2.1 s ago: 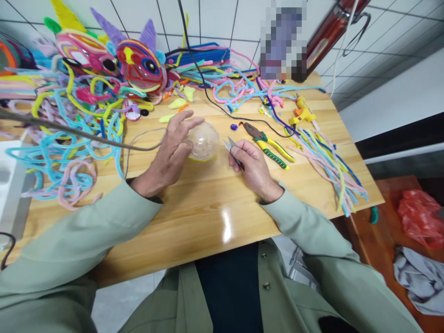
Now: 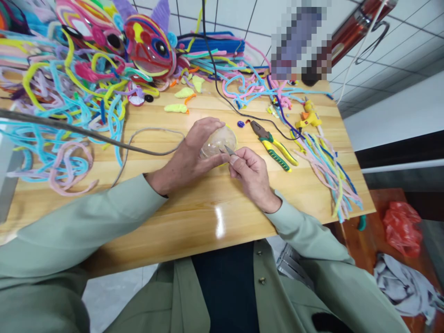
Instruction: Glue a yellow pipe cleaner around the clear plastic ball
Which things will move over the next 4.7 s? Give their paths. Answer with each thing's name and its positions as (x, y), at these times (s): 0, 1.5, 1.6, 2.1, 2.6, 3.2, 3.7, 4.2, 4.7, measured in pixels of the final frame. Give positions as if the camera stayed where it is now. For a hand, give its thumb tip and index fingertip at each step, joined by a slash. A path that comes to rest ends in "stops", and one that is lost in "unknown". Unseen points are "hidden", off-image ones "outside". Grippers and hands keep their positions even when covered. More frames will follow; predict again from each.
small black thread snips: (231, 154) (231, 155) (231, 155) (231, 155) (238, 152) (235, 162) (243, 151) (242, 151) (233, 154)
left hand: (229, 161)/(226, 126) (228, 166)/(227, 126) (228, 166)/(228, 126) (228, 164)/(228, 128) (229, 171)/(226, 117) (209, 122)/(203, 135) (224, 146)/(223, 117) (229, 163)/(224, 125) (228, 162)/(225, 127)
right hand: (226, 154)/(233, 165) (225, 152)/(233, 163) (225, 153)/(233, 163) (227, 152)/(234, 164) (237, 148)/(239, 161) (227, 161)/(235, 170) (239, 147)/(243, 157) (236, 146)/(243, 157) (226, 152)/(235, 163)

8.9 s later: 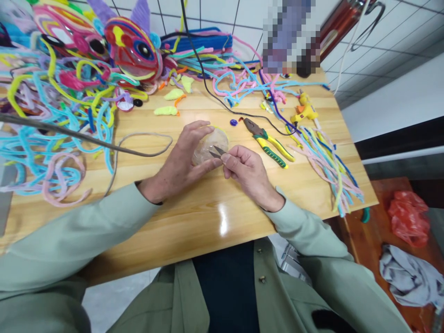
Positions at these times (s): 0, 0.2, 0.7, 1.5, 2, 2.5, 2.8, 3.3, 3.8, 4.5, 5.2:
small black thread snips: (221, 154) (221, 154) (220, 155) (221, 155) (221, 152) (220, 154) (221, 153) (236, 149) (242, 149) (235, 154) (222, 157)
left hand: (220, 164)/(216, 131) (219, 164)/(214, 128) (220, 165)/(216, 131) (220, 165)/(213, 130) (219, 162)/(213, 130) (218, 164)/(211, 127) (220, 162)/(214, 130) (223, 168)/(210, 125) (216, 160)/(211, 135) (210, 147)/(212, 133) (208, 140)/(203, 149)
right hand: (216, 151)/(226, 164) (215, 151)/(226, 164) (216, 151)/(225, 165) (216, 152)/(225, 164) (218, 149)/(224, 163) (216, 151)/(224, 163) (218, 150)/(224, 163) (237, 144)/(236, 154) (225, 152)/(235, 147) (218, 158)/(224, 151) (217, 167)/(217, 166)

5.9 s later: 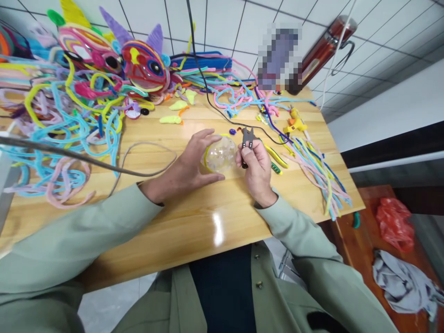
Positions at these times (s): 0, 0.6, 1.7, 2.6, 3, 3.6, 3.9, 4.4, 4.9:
clear plastic ball with yellow trim: (220, 156) (214, 153) (212, 154) (211, 155) (213, 153) stops
small black thread snips: (247, 145) (235, 146) (225, 160) (221, 159) (223, 157) (223, 160) stops
left hand: (223, 177)/(223, 139) (219, 167)/(210, 133) (223, 169)/(217, 136) (219, 167)/(217, 139) (221, 167)/(212, 133) (223, 168)/(217, 137) (220, 168)/(216, 137) (221, 165)/(216, 138) (223, 171)/(218, 138)
right hand: (243, 144)/(243, 152) (232, 146)/(236, 156) (223, 161)/(231, 169) (219, 160)/(227, 170) (220, 159)/(230, 170) (220, 160)/(229, 171) (220, 160)/(228, 172) (220, 159)/(229, 171) (220, 163)/(231, 172)

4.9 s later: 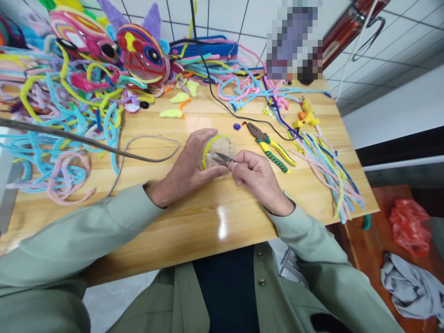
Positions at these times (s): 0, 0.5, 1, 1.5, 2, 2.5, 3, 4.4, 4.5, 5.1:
clear plastic ball with yellow trim: (218, 153) (217, 152) (216, 151) (218, 151) (218, 151) (219, 151) (212, 149) (209, 149) (211, 150) (212, 152)
small black thread snips: (226, 161) (226, 159) (225, 158) (227, 160) (227, 157) (228, 157) (233, 156) (231, 156) (225, 159) (222, 161)
left hand: (226, 171)/(220, 134) (226, 167)/(221, 134) (224, 166)/(219, 133) (225, 169)/(215, 129) (224, 168)/(218, 132) (224, 167)/(216, 131) (225, 174)/(210, 125) (224, 172)/(214, 128) (224, 173)/(214, 128) (223, 178)/(217, 131)

